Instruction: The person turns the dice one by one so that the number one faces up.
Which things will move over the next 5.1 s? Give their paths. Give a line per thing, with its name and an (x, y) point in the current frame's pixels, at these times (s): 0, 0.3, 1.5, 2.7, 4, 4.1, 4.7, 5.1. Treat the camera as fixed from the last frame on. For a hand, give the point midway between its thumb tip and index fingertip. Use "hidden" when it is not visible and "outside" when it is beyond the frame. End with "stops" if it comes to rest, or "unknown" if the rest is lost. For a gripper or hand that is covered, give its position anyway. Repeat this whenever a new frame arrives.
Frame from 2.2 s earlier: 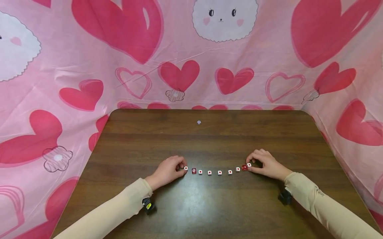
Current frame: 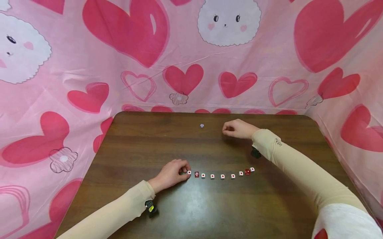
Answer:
small white die: (202, 125) (202, 125) hidden (210, 130) (233, 143) (235, 145) (250, 155) (256, 161)
right hand: (225, 135) (216, 129) (202, 127) (210, 132) (233, 146) (236, 147) (251, 158) (257, 165)

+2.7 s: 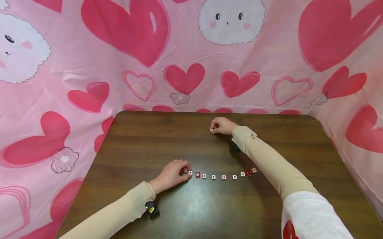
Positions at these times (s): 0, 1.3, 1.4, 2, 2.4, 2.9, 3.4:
small white die: (212, 130) (234, 143) (237, 145) (252, 156) (258, 162) (260, 167) (261, 168)
right hand: (211, 132) (235, 146) (238, 148) (253, 159) (259, 166) (261, 170) (262, 171)

